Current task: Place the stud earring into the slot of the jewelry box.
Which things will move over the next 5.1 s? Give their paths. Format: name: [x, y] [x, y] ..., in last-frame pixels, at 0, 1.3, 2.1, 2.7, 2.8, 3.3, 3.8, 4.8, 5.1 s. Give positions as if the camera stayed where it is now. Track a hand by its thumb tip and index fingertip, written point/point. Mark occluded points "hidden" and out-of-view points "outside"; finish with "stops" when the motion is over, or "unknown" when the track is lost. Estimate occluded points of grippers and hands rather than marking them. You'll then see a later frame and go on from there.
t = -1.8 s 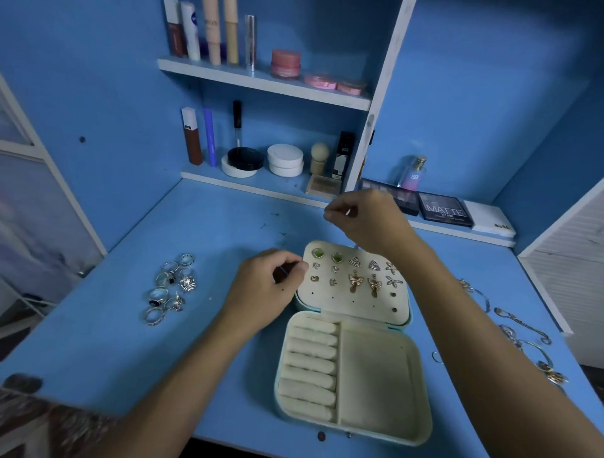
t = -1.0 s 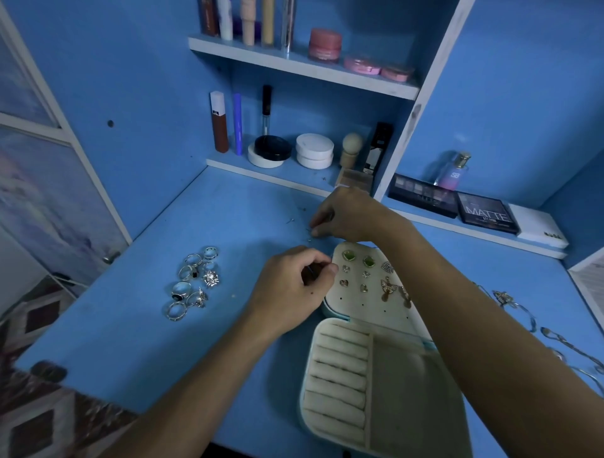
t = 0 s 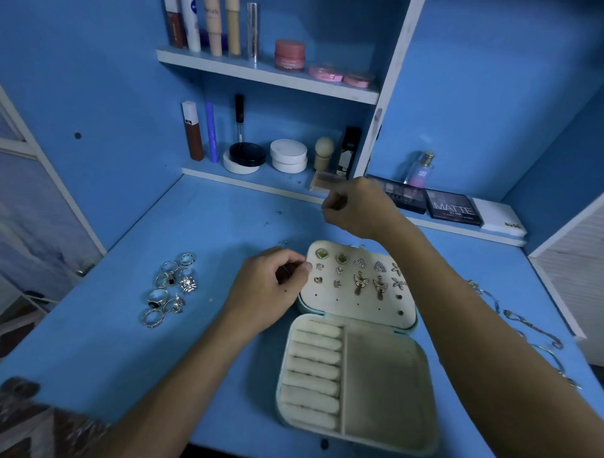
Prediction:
small stud earring: [324, 210] [393, 300] [382, 307] [383, 307] [383, 308] hidden hidden hidden hidden
left hand: [306, 264]/[307, 267] [305, 266]/[309, 270] [304, 266]/[309, 270] [303, 263]/[308, 265] [304, 263]/[309, 264] [305, 264]/[312, 264] [314, 215]/[316, 216] [332, 213]/[336, 214] [333, 209]/[335, 213]
right hand: [332, 210]/[328, 213] [395, 306]/[388, 303] [384, 311]/[376, 306] [391, 303]/[420, 257] [388, 305]/[415, 259] [380, 304]/[404, 270] [381, 305]/[410, 272] stops

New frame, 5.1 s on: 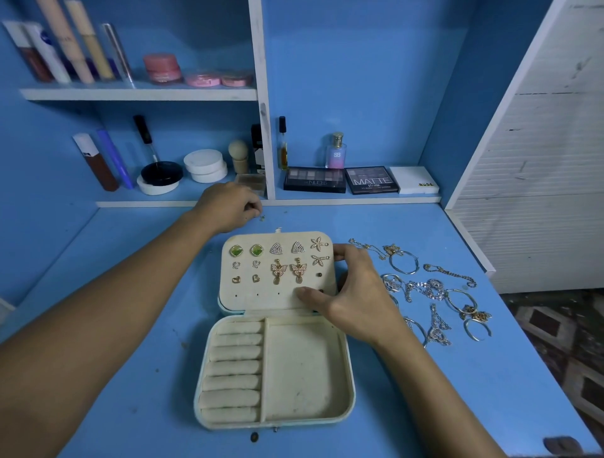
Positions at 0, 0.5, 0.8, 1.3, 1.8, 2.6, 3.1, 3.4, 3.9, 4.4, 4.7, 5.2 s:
cream earring panel of the jewelry box: [278, 271] [278, 271] [277, 269] [276, 272] [277, 306] [276, 326] stops
tiny earring back: [261, 217] [255, 205] [247, 203] [247, 201] [259, 217] [297, 288] [301, 297] [303, 299] [303, 303] stops
left hand: [256, 208]/[259, 211] [251, 207]/[250, 208] [241, 203]/[238, 208] [244, 200]/[242, 204] [260, 213]/[257, 219] [299, 288]/[299, 288] [298, 297]/[301, 296] [302, 296]/[304, 300] [302, 300]/[304, 304] [305, 301]/[306, 303] [305, 304]/[305, 307] [300, 301]/[300, 303]
right hand: [298, 288]/[324, 250] [298, 288]/[323, 250] [296, 290]/[323, 249] [298, 295]/[333, 265] [309, 313]/[326, 273] [320, 315]/[315, 306] [330, 310]/[315, 305] [327, 309]/[316, 305] [320, 309]/[316, 305] stops

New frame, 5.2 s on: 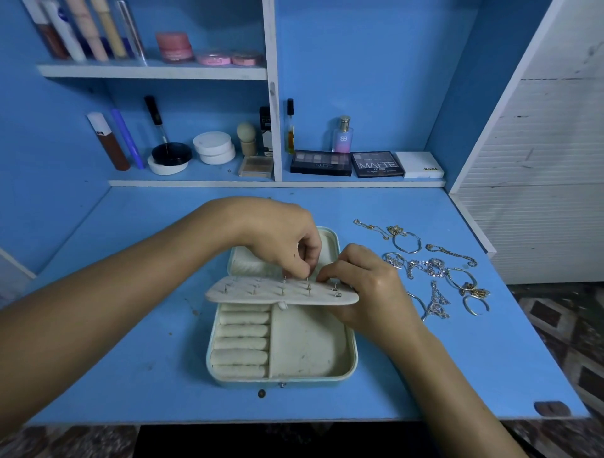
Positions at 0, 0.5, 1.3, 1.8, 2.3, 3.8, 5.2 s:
cream earring panel of the jewelry box: [282, 291] [282, 293] [282, 288] [284, 258] [285, 242] [289, 251] [289, 251]
left hand: [306, 273]/[306, 275] [305, 278]/[305, 277] [290, 244]/[301, 243] [246, 223]/[256, 223] [217, 224]/[231, 227] [239, 237]/[240, 247] [241, 235]/[237, 248]
right hand: [321, 278]/[320, 276] [324, 276]/[322, 276] [316, 286]/[319, 273] [305, 274]/[315, 248] [307, 250]/[319, 221] [316, 194]/[311, 203] [211, 199]/[210, 201]

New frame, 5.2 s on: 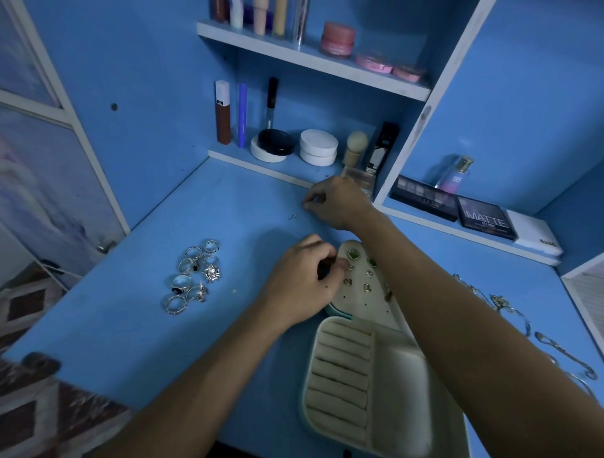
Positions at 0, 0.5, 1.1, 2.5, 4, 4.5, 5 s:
cream earring panel of the jewelry box: [368, 286] [368, 286] [368, 286] [368, 286] [368, 286] [391, 280] [401, 305]
small stud earring: [303, 205] [336, 198] [435, 212] [398, 315] [398, 312] [406, 324] hidden
left hand: [345, 258]/[334, 269] [343, 260]/[335, 270] [346, 263]/[339, 268] [341, 261]/[338, 268] [342, 261]/[339, 267] [347, 260]/[346, 265] [353, 303]/[350, 298]
right hand: [306, 202]/[303, 203] [342, 197]/[341, 202] [438, 217]/[429, 214] [394, 317]/[404, 314] [398, 313]/[395, 301] [406, 327]/[395, 313] [420, 360]/[422, 344]

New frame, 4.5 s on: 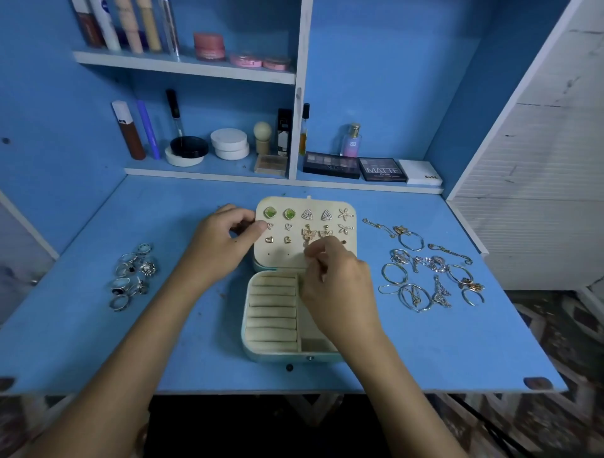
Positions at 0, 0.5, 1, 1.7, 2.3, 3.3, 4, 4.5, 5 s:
cream earring panel of the jewelry box: [306, 233] [312, 247] [311, 272] [309, 280] stops
tiny earring back: hidden hidden hidden hidden [289, 194] [305, 184] [313, 257] stops
left hand: [262, 225]/[262, 229] [261, 249]/[260, 248] [244, 250]/[260, 252] [289, 195]/[279, 189] [283, 188]/[288, 194] [306, 180]/[303, 185] [312, 255]/[313, 258] stops
right hand: [315, 260]/[305, 253] [327, 280]/[326, 268] [341, 277]/[323, 270] [336, 276]/[316, 259] [345, 272]/[317, 261] stops

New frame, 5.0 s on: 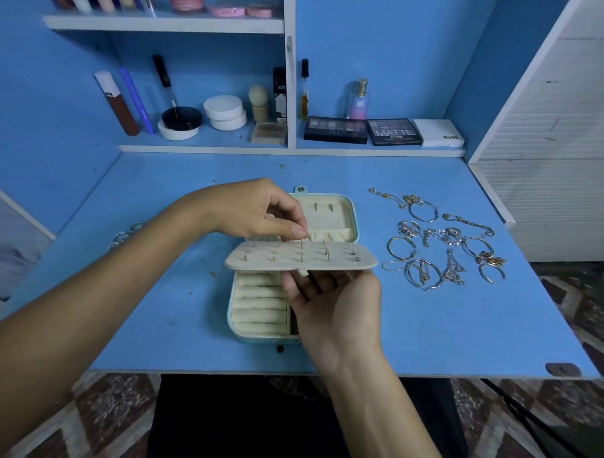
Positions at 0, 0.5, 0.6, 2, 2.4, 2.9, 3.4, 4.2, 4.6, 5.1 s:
cream earring panel of the jewelry box: [301, 256] [301, 256] [301, 256] [301, 258] [301, 259] [302, 257] [302, 259] [302, 256] [301, 228] [301, 205]
left hand: [304, 235]/[307, 237] [305, 234]/[308, 237] [305, 235]/[308, 237] [305, 237]/[305, 241] [303, 243]/[304, 244] [302, 242]/[305, 244] [299, 243]/[304, 246] [285, 281]/[291, 238] [291, 220]/[281, 199] [280, 166]/[278, 167]
right hand: [336, 250]/[311, 234] [337, 251]/[311, 234] [338, 251]/[311, 234] [335, 252]/[310, 236] [334, 253]/[310, 236] [349, 249]/[314, 235] [351, 249]/[315, 233] [346, 245]/[313, 234] [354, 249]/[319, 250] [387, 187]/[367, 199]

